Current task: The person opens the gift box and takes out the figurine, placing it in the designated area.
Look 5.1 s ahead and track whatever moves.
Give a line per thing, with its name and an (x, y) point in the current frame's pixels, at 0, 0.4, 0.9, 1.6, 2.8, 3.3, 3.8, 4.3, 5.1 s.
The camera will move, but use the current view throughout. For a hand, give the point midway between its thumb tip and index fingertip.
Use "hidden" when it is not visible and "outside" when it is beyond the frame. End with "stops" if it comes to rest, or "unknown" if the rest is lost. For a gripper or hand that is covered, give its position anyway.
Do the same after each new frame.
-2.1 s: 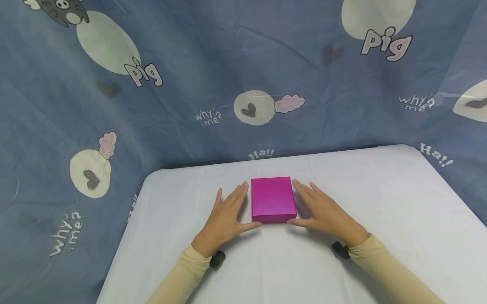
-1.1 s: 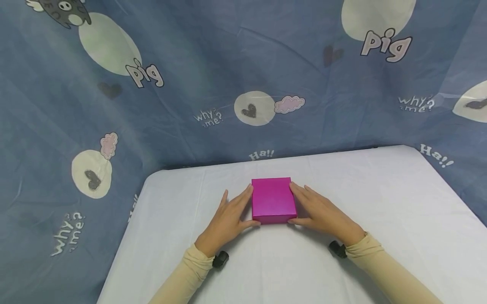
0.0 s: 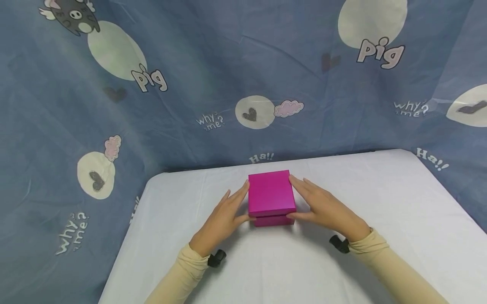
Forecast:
magenta gift box lid: (272, 193) (263, 189) (237, 177) (216, 205) (217, 211) (216, 211) (215, 207) stops
left hand: (245, 199) (236, 192) (215, 187) (191, 203) (193, 208) (192, 207) (225, 202) (249, 201) unknown
right hand: (281, 196) (278, 186) (255, 178) (231, 203) (225, 205) (227, 204) (243, 194) (257, 196) (253, 195)

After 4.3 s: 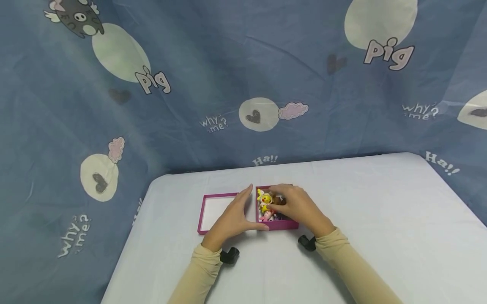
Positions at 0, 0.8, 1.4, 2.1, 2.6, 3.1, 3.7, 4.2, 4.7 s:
yellow figurine: (266, 201) (264, 200) (265, 200) (264, 201) (264, 201) (267, 200) (283, 197) (291, 195) (304, 193)
right hand: (260, 199) (256, 198) (255, 199) (257, 198) (257, 197) (262, 195) (277, 193) (287, 190) (299, 189)

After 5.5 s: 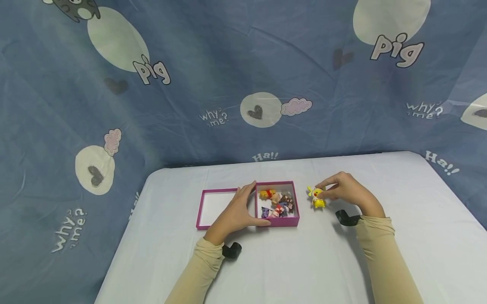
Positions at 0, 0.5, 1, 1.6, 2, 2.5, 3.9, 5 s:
pink piglet figurine: (274, 213) (274, 213) (274, 213) (274, 213) (274, 213) (274, 213) (276, 213) (302, 188)
right hand: (308, 193) (308, 194) (309, 198) (311, 187) (293, 184) (266, 207) (270, 213) (294, 188)

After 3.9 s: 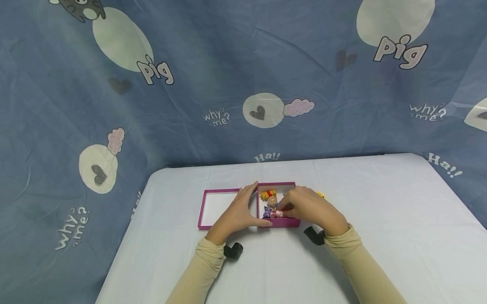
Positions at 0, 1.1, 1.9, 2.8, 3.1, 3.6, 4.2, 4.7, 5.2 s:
pink piglet figurine: (279, 214) (304, 188) (334, 194) (339, 200) stops
right hand: (272, 214) (297, 189) (326, 195) (333, 202) (333, 202) (334, 202) (327, 188) (290, 194) (272, 207)

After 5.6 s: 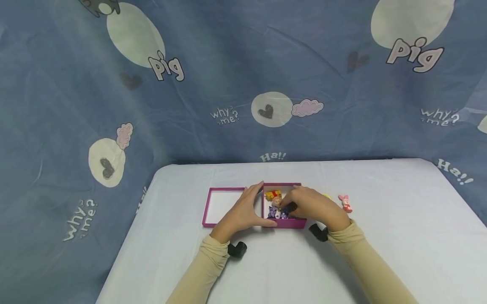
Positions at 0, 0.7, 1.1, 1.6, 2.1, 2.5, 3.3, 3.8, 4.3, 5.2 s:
blue round-headed figurine: (288, 208) (289, 206) (292, 201) (296, 196) (318, 192) (340, 189) (359, 192) (364, 197) (363, 200) (365, 204)
right hand: (278, 211) (280, 212) (279, 205) (287, 195) (310, 189) (332, 185) (350, 187) (353, 192) (352, 194) (358, 199)

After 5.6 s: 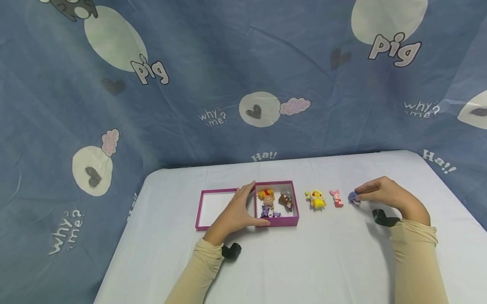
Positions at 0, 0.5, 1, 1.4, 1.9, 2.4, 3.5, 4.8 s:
right hand: (346, 195) (347, 191) (339, 183) (323, 181) (290, 183) (268, 197) (258, 213) (256, 211)

